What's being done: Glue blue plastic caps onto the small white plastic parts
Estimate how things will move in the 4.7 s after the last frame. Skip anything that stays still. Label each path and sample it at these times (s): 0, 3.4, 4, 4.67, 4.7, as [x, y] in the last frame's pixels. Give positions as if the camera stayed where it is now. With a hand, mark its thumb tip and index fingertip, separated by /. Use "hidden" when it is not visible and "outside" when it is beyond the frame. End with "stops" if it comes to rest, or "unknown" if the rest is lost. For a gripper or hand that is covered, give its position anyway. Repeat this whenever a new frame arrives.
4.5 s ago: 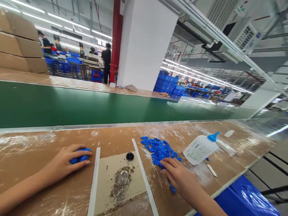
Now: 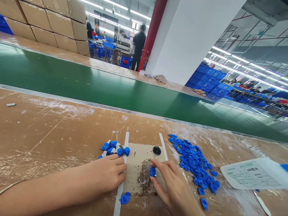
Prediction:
blue and white plastic part: hidden [109, 186] [131, 174] [134, 184] [136, 185]
blue plastic cap: [125, 198] hidden [153, 174] [144, 183] [143, 182]

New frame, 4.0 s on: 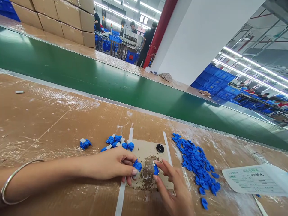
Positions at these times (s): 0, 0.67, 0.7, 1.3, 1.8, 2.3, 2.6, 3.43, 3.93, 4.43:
blue and white plastic part: [137, 167] [141, 177] [142, 178] [119, 125] [102, 135] [86, 144] stops
blue and white plastic part: hidden hidden hidden hidden hidden hidden hidden [137, 180] [137, 178] [120, 137]
blue plastic cap: [156, 170] [147, 177] [147, 176] hidden hidden hidden hidden hidden hidden hidden
blue plastic cap: hidden hidden hidden hidden hidden [166, 168] [157, 167] [148, 181] [139, 177] hidden
left hand: [140, 174]/[136, 178] [148, 180]/[148, 182] [147, 180]/[148, 182] [119, 129]/[116, 130] [93, 134]/[93, 139] [115, 155]/[121, 156] [117, 160]/[122, 162] [143, 210]/[138, 173] [144, 194]/[139, 174] [124, 142]/[124, 138]
right hand: [158, 177]/[162, 160] [150, 185]/[157, 168] [148, 185]/[156, 168] [188, 151]/[183, 149] [182, 153]/[178, 153] [168, 170]/[166, 158] [161, 171]/[156, 157] [152, 188]/[156, 169] [142, 189]/[142, 174] [185, 162]/[181, 159]

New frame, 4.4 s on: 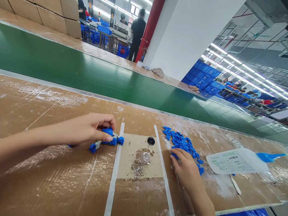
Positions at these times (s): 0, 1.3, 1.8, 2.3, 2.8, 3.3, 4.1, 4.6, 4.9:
blue and white plastic part: [107, 133] [67, 136] stops
blue and white plastic part: hidden [114, 158] [121, 165] [128, 173] [128, 169] [117, 141] [74, 122] stops
blue and white plastic part: hidden hidden hidden hidden hidden hidden hidden [105, 131] [118, 165]
blue plastic cap: hidden [165, 163] [146, 161] [143, 174] [131, 169] hidden hidden hidden hidden
blue plastic cap: hidden hidden hidden hidden hidden hidden hidden [165, 169] [147, 159]
left hand: [113, 138]/[112, 133] [112, 160]/[120, 161] [109, 163]/[114, 169] [135, 174]/[137, 159] [133, 173]/[133, 158] [124, 146]/[123, 137] [87, 134]/[102, 141] [107, 137]/[107, 139] [133, 156]/[128, 169]
right hand: [173, 153]/[170, 151] [166, 168]/[164, 157] [150, 166]/[146, 152] [147, 181]/[150, 162] [131, 178]/[134, 164] [177, 157]/[175, 156] [173, 178]/[169, 171] [166, 172]/[169, 160] [150, 162]/[149, 149]

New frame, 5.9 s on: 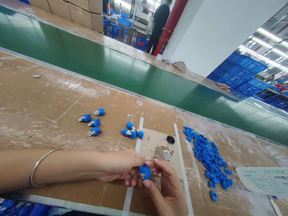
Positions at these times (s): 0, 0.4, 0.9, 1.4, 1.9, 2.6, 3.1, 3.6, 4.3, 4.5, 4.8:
blue and white plastic part: [144, 173] [144, 165] [141, 141] [117, 128] [97, 117] stops
blue and white plastic part: hidden hidden hidden hidden [145, 137] [149, 166] [144, 166] [145, 175] [113, 129] [107, 121] [99, 110]
blue plastic cap: hidden hidden hidden hidden [174, 155] [164, 168] [149, 171] hidden hidden hidden hidden
left hand: [159, 161]/[148, 179] [163, 176]/[147, 178] [147, 150]/[141, 148] [126, 125]/[128, 123] [143, 139]/[149, 135] [155, 170]/[156, 161] [151, 150]/[160, 167] [160, 169]/[164, 173] [115, 112]/[114, 117] [108, 112]/[107, 117] [134, 136]/[134, 132]
right hand: [147, 179]/[155, 162] [144, 180]/[150, 162] [201, 143]/[196, 141] [190, 144]/[183, 144] [176, 159]/[175, 148] [165, 175]/[170, 161] [152, 178]/[153, 163] [151, 175]/[155, 157] [190, 131]/[190, 134] [185, 132]/[187, 133] [189, 141]/[188, 145]

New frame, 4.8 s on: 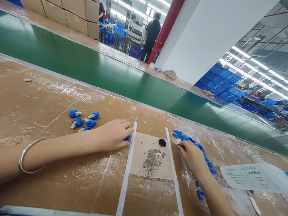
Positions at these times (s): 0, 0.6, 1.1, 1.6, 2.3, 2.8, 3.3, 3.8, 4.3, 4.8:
blue and white plastic part: [127, 138] [131, 149] [134, 154] [147, 173] [141, 161] [117, 127] [102, 106] stops
blue and white plastic part: [121, 138] [121, 138] [121, 138] [121, 138] [121, 138] [121, 138] [120, 137] [129, 152] [142, 173] [143, 175]
blue plastic cap: hidden [174, 150] [160, 160] [155, 174] hidden hidden hidden hidden hidden hidden
blue plastic cap: hidden hidden hidden hidden hidden hidden [181, 155] [163, 159] [158, 171] [147, 174]
left hand: [128, 141]/[128, 136] [129, 154]/[128, 149] [133, 158]/[132, 156] [151, 170]/[154, 181] [149, 173]/[147, 170] [97, 108]/[100, 109] [123, 134]/[115, 127] [115, 139]/[122, 137] [143, 184]/[146, 162] [148, 187]/[148, 164]
right hand: [179, 144]/[179, 148] [174, 150]/[175, 144] [162, 164]/[161, 156] [157, 180]/[163, 168] [167, 169]/[172, 156] [183, 150]/[179, 150] [182, 156]/[180, 156] [165, 164]/[166, 153] [162, 180]/[166, 164] [149, 180]/[157, 166]

